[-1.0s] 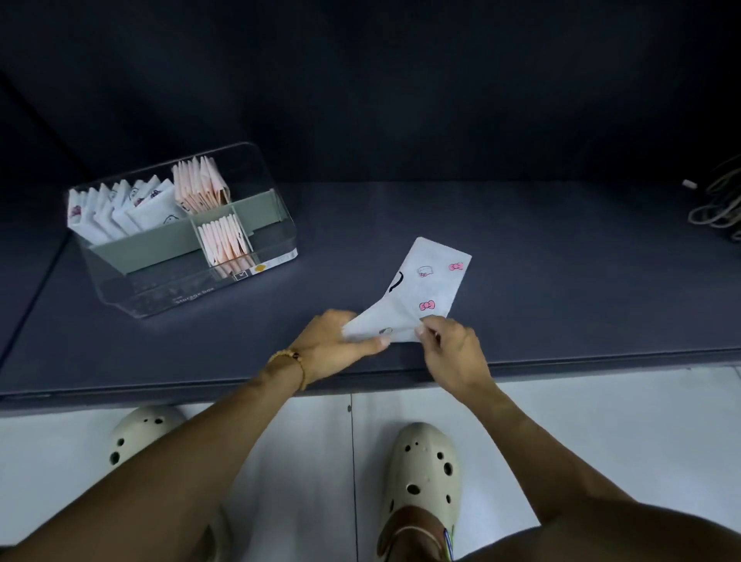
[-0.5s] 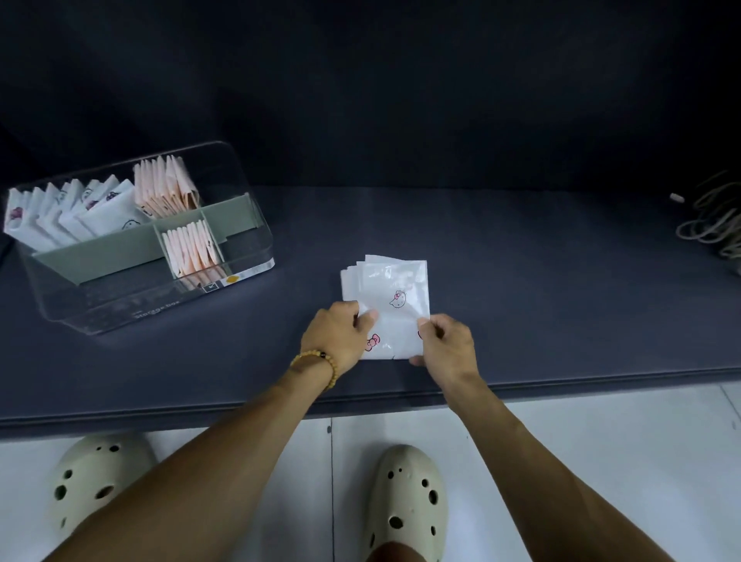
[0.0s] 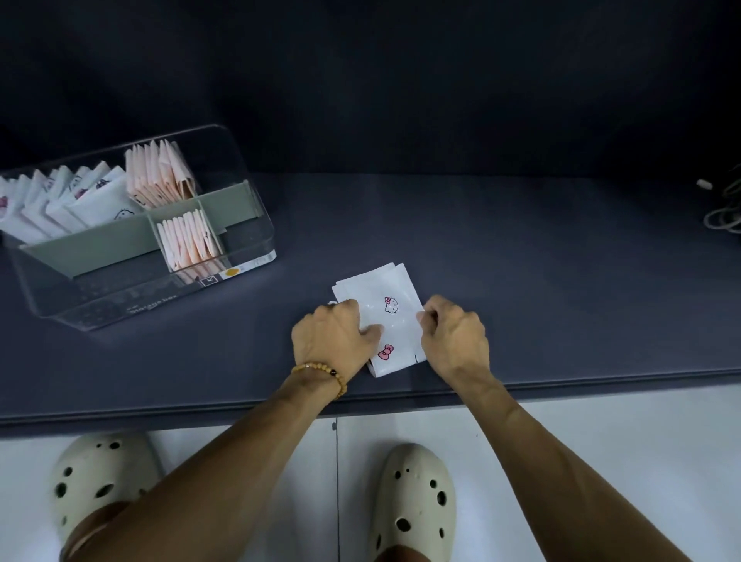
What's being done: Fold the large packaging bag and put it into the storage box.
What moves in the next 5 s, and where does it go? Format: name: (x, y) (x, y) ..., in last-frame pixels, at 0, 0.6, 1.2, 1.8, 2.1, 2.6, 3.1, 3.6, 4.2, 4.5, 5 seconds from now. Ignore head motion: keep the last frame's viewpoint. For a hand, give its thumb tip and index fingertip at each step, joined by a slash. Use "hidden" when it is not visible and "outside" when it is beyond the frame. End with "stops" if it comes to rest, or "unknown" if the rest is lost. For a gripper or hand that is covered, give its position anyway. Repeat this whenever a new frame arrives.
white Hello Kitty packaging bag: (381, 317) (385, 324) (388, 327) (359, 343) (352, 348) (361, 332) (370, 330) (367, 324) (369, 333) (368, 337) (312, 292)
left hand: (373, 324)/(351, 327) (365, 339)/(346, 317) (397, 334)/(402, 294) (357, 374)/(352, 345) (342, 412)/(344, 344) (335, 325)/(330, 323) (355, 333)/(354, 300) (389, 330)/(396, 292) (349, 321)/(350, 281) (370, 320)/(360, 304) (303, 282)/(300, 285)
right hand: (424, 308)/(429, 319) (417, 343)/(436, 314) (416, 356)/(433, 319) (389, 401)/(401, 398) (378, 415)/(376, 359) (388, 332)/(397, 352) (393, 323)/(409, 306) (399, 345)/(407, 305) (402, 343)/(408, 306) (406, 342)/(416, 310) (339, 265)/(338, 292)

